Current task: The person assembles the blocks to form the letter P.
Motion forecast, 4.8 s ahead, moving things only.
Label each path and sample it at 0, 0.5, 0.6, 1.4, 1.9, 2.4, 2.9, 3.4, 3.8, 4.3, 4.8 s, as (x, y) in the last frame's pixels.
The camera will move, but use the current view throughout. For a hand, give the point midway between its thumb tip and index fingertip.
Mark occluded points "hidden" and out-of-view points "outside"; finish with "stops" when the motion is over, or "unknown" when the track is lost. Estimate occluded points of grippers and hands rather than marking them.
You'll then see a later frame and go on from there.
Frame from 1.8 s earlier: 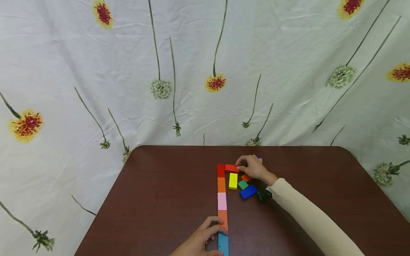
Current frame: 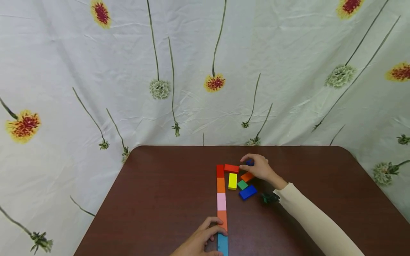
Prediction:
right hand: (232, 163) (245, 162) (246, 162) (242, 165) (241, 169) (238, 167) (233, 168) (229, 169) (232, 166) (238, 167) (237, 167)

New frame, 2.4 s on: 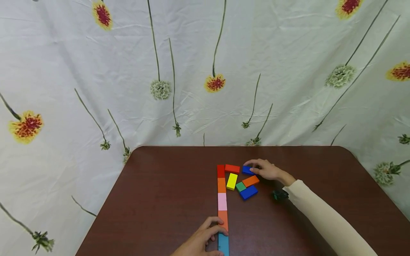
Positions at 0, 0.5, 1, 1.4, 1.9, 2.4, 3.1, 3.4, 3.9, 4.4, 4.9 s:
right hand: (239, 168) (234, 168) (230, 169) (232, 166) (238, 167) (238, 168) (238, 167) (238, 167) (233, 169) (223, 179) (226, 184)

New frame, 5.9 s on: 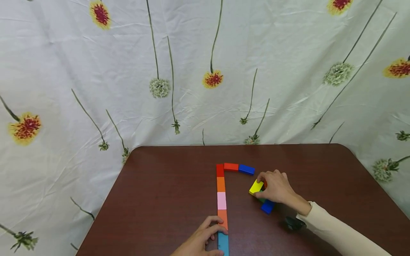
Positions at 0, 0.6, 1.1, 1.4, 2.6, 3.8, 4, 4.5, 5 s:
yellow rectangular block: (256, 187) (259, 184) (258, 181) stops
right hand: (248, 189) (251, 186) (250, 183) (249, 182) (250, 182) (245, 172) (245, 171) (245, 171) (249, 174)

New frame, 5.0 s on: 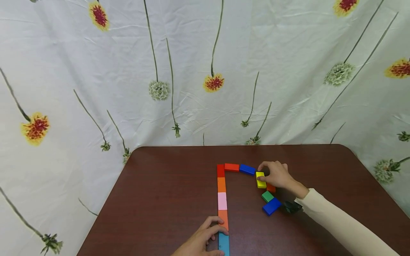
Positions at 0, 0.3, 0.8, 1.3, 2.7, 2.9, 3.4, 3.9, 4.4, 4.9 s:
blue rectangular block: (272, 206) (272, 206) (272, 206) (272, 206) (272, 207) (272, 207) (273, 209) (271, 213) (270, 217) (266, 214)
right hand: (250, 174) (249, 175) (248, 176) (254, 175) (264, 207) (264, 207) (264, 210) (265, 210) (263, 220) (255, 215)

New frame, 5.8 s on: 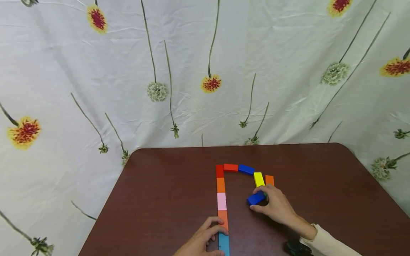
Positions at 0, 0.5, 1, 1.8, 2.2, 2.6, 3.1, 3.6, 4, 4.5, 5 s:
blue rectangular block: (256, 198) (265, 196) (262, 197) (262, 198) (261, 196) stops
small green block: (265, 196) (275, 195) hidden hidden hidden hidden hidden hidden hidden (279, 195) (279, 195)
right hand: (243, 200) (252, 197) (249, 199) (253, 197) (253, 195) (254, 194) (254, 192) (255, 193) (255, 192) (257, 188) (263, 183)

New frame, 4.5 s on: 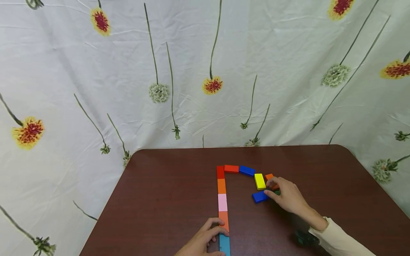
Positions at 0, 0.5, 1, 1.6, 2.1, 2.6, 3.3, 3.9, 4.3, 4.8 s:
orange rectangular block: (272, 180) (272, 181) (272, 182) (272, 181) (273, 178) (263, 176) (246, 193) (242, 201) stops
right hand: (258, 189) (263, 184) (262, 183) (262, 183) (263, 180) (254, 180) (238, 197) (235, 204) (236, 204) (237, 201)

